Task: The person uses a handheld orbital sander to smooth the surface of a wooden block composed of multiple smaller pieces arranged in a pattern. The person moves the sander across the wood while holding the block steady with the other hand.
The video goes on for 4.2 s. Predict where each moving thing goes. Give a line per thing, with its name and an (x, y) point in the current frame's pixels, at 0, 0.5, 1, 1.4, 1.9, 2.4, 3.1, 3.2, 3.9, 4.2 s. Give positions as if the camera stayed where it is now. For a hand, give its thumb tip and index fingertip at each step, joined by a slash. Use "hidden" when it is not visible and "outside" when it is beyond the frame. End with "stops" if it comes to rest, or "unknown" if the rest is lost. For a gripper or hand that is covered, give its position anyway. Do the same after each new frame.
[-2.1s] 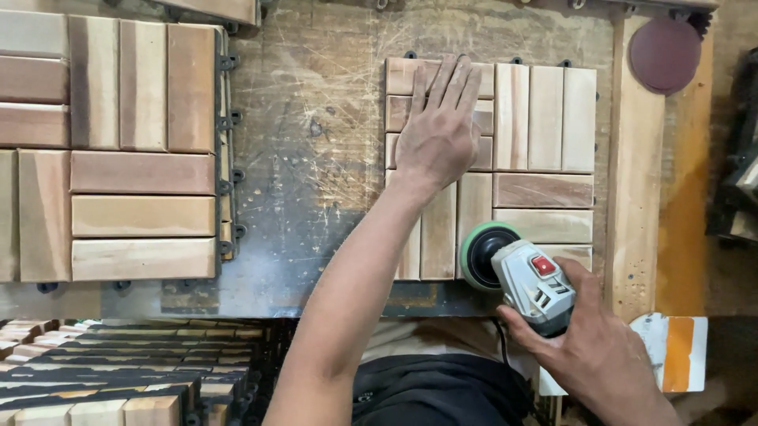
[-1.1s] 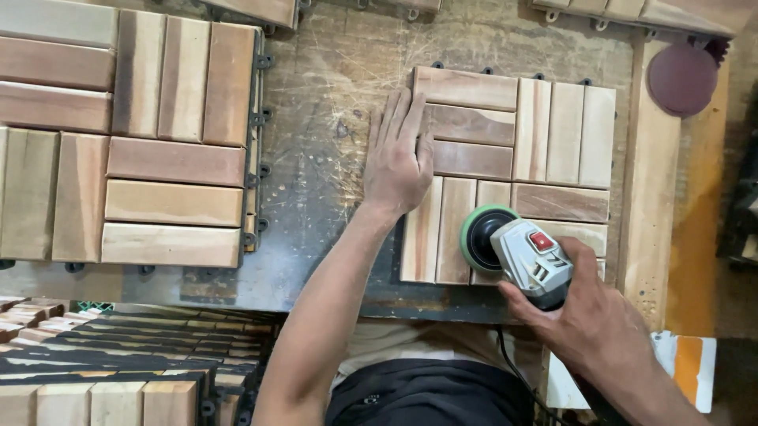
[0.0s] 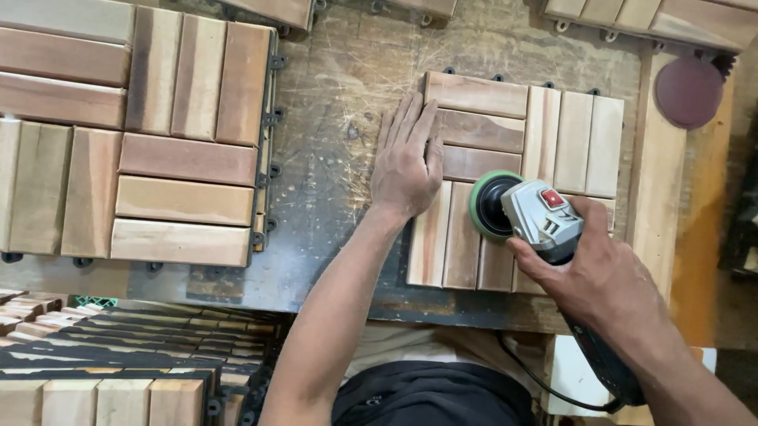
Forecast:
handheld orbital sander with green pad: (544, 219) (552, 203) (557, 160) (506, 202) (512, 238) (504, 275) (493, 308) (484, 306) (463, 252) (480, 221)
left hand: (438, 137)/(434, 99) (438, 137)/(433, 100) (445, 136)/(437, 98) (452, 140)/(437, 99) (447, 142)/(434, 99) (447, 142)/(432, 99) (443, 144)/(430, 99) (439, 141)/(428, 99) (388, 115)/(412, 87) (386, 115)/(415, 88)
right hand: (515, 244)/(572, 209) (523, 223)/(584, 189) (533, 176)/(587, 148) (486, 227)/(532, 183) (492, 266)/(540, 224) (485, 305)/(530, 254) (473, 343)/(517, 281) (466, 344)/(507, 281) (444, 285)/(485, 229) (458, 251)/(505, 201)

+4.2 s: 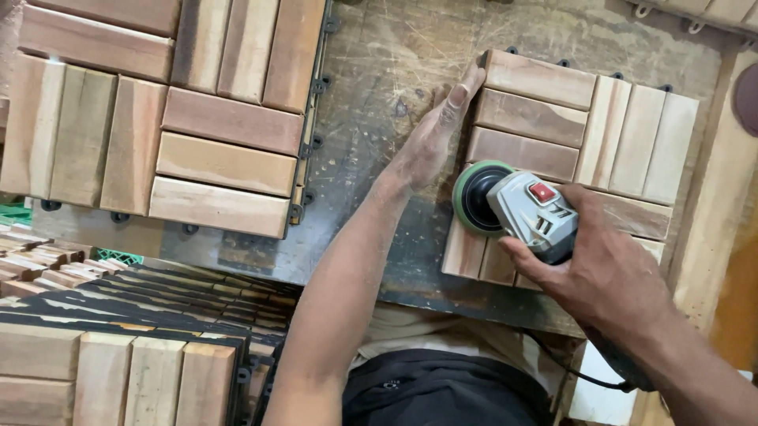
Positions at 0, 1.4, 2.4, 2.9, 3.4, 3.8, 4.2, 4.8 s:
handheld orbital sander with green pad: (534, 215) (623, 153) (612, 148) (547, 143) (540, 109) (581, 90) (653, 102) (659, 114)
left hand: (458, 90)/(481, 64) (568, 320)/(563, 235) (535, 263)/(500, 195) (526, 262)/(469, 194) (523, 261)/(473, 191) (526, 262)/(479, 186) (528, 252)/(479, 180) (532, 251)/(483, 179)
right hand: (509, 245)/(563, 197) (597, 166)/(652, 145) (582, 158)/(640, 143) (517, 162)/(581, 127) (506, 125)/(575, 100) (544, 108)/(619, 79) (623, 98)/(686, 93) (624, 118)/(699, 111)

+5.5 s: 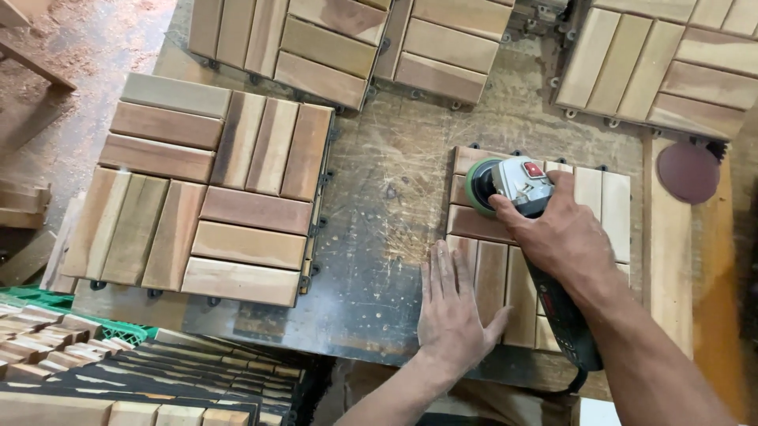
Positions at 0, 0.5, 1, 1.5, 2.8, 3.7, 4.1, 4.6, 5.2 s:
handheld orbital sander with green pad: (523, 186) (509, 179) (499, 177) (510, 174) (532, 171) (592, 173) (619, 174) (600, 162) (542, 152)
right hand: (495, 197)/(551, 185) (481, 190)/(535, 174) (472, 189)/(526, 170) (481, 185)/(532, 168) (502, 180)/(560, 167) (562, 176)/(624, 170) (588, 175)/(644, 187) (569, 165)/(629, 166) (512, 160)/(574, 155)

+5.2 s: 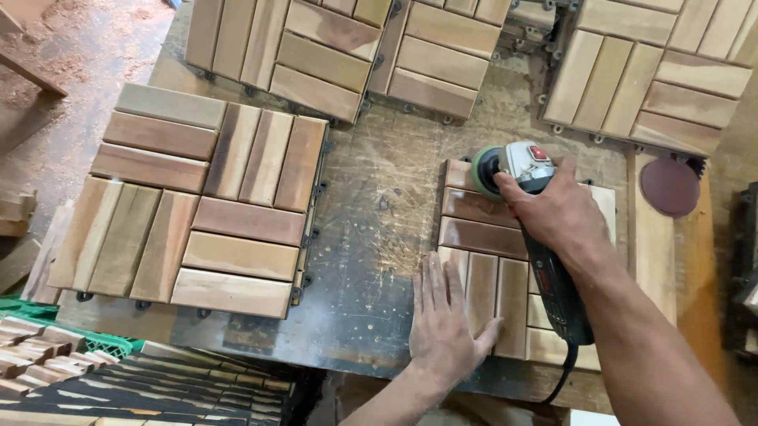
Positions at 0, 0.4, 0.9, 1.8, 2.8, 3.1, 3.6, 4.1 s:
handheld orbital sander with green pad: (529, 167) (505, 163) (503, 157) (494, 151) (484, 155) (495, 157) (529, 160) (516, 153)
right hand: (501, 174)/(560, 170) (478, 172)/(532, 169) (473, 164)/(529, 161) (465, 159)/(525, 146) (459, 165)/(516, 150) (469, 168)/(524, 154) (501, 167)/(553, 162) (489, 159)/(550, 147)

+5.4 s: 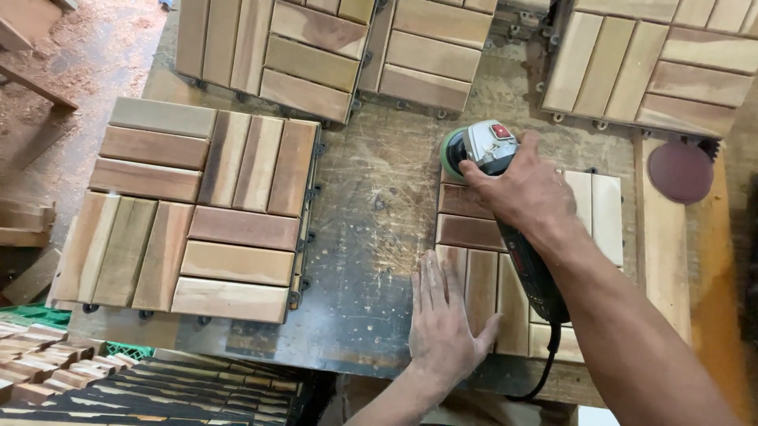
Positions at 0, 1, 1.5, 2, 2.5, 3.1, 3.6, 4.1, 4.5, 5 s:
handheld orbital sander with green pad: (490, 148) (559, 162) (597, 171) (647, 182) (662, 182) (669, 199) (665, 250) (613, 223) (595, 181) (529, 168)
right hand: (463, 161)/(524, 142) (534, 162)/(588, 164) (570, 171)/(625, 175) (619, 180)/(676, 190) (635, 181)/(691, 191) (639, 200)/(694, 211) (636, 255)/(691, 246) (590, 231)/(641, 212) (568, 190)/(622, 174) (504, 180)/(557, 161)

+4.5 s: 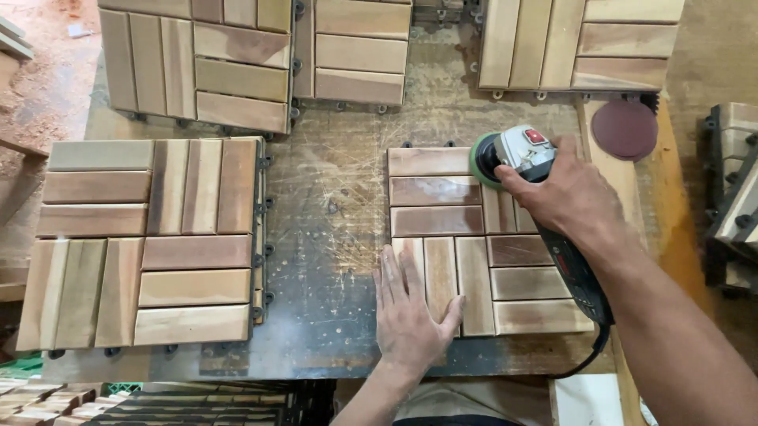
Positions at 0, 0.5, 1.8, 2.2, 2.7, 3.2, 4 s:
handheld orbital sander with green pad: (527, 154) (461, 150) (496, 166) (542, 155) (599, 172) (594, 217) (549, 135)
left hand: (465, 298)/(404, 249) (462, 297)/(403, 251) (464, 296)/(406, 248) (481, 252)/(423, 193) (481, 204)/(430, 150) (444, 176)/(392, 147) (435, 179)/(401, 148)
right hand: (499, 167)/(554, 142) (437, 166)/(490, 139) (470, 183)/(522, 155) (519, 169)/(568, 148) (570, 182)/(625, 176) (567, 225)/(639, 204) (517, 145)/(584, 132)

